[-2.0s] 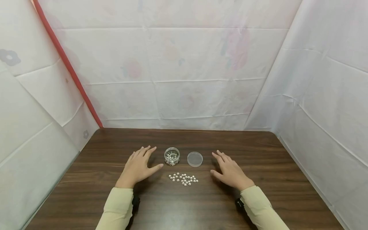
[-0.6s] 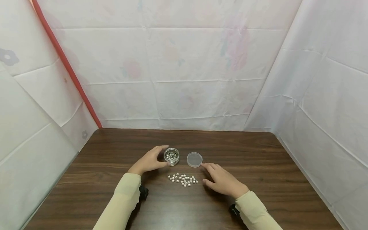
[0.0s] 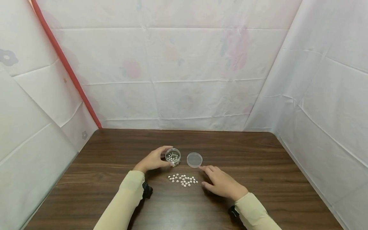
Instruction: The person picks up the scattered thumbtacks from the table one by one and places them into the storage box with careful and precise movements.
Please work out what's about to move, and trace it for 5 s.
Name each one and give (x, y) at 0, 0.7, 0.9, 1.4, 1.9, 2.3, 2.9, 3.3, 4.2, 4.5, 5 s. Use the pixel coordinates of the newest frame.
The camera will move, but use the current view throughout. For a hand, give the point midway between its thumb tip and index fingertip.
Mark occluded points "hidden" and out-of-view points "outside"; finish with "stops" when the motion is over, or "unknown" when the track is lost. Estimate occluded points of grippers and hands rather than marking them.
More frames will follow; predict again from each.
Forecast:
silver thumbtack: (197, 182) (197, 182) (197, 182) (197, 182) (197, 182) (197, 181) (197, 179) (196, 171) (183, 157) (180, 153) (176, 154)
right hand: (196, 175) (195, 176) (195, 178) (192, 182) (192, 183) (193, 183) (193, 180) (193, 173) (179, 159) (176, 156) (172, 156)

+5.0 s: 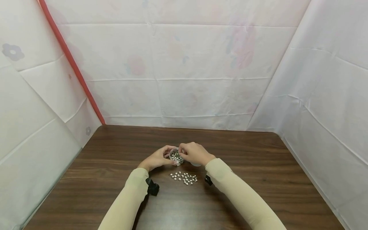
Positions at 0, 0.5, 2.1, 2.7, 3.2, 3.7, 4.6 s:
silver thumbtack: (195, 178) (195, 178) (195, 178) (195, 178) (196, 177) (195, 176) (193, 168)

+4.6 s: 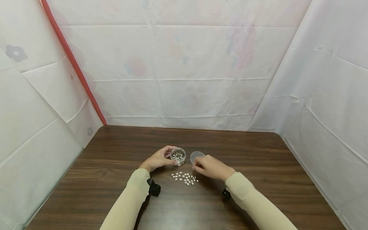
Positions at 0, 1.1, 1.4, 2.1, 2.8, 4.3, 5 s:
silver thumbtack: (193, 167) (183, 153) (181, 154) hidden hidden hidden hidden
right hand: (189, 170) (178, 156) (177, 156) (178, 159) (185, 167) (190, 177) (191, 177)

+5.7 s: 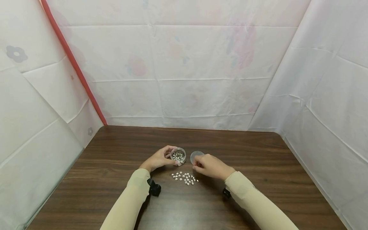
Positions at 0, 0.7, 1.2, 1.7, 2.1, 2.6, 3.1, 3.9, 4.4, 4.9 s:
silver thumbtack: (193, 167) (188, 159) (183, 155) (180, 154) hidden hidden hidden hidden hidden hidden
right hand: (189, 168) (183, 161) (178, 157) (175, 156) (177, 158) (185, 167) (190, 174) (192, 182) stops

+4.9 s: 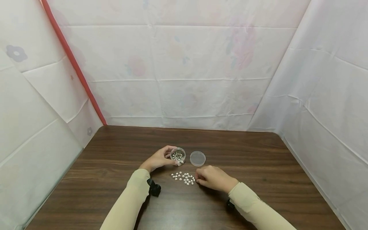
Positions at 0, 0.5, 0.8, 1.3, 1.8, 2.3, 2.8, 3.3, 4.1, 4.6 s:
silver thumbtack: (197, 180) (197, 178) (197, 174) (194, 163) (190, 158) (185, 155) (182, 152) hidden hidden hidden
right hand: (192, 181) (193, 179) (192, 176) (190, 165) (186, 160) (180, 157) (177, 154) (177, 153) (183, 163) (187, 170)

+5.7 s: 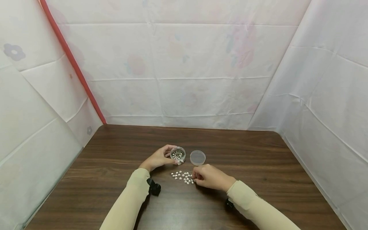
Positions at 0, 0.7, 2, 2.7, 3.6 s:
silver thumbtack: (194, 179) (194, 179) (194, 173) (188, 158) (179, 151)
right hand: (189, 181) (190, 181) (190, 172) (184, 159) (175, 153)

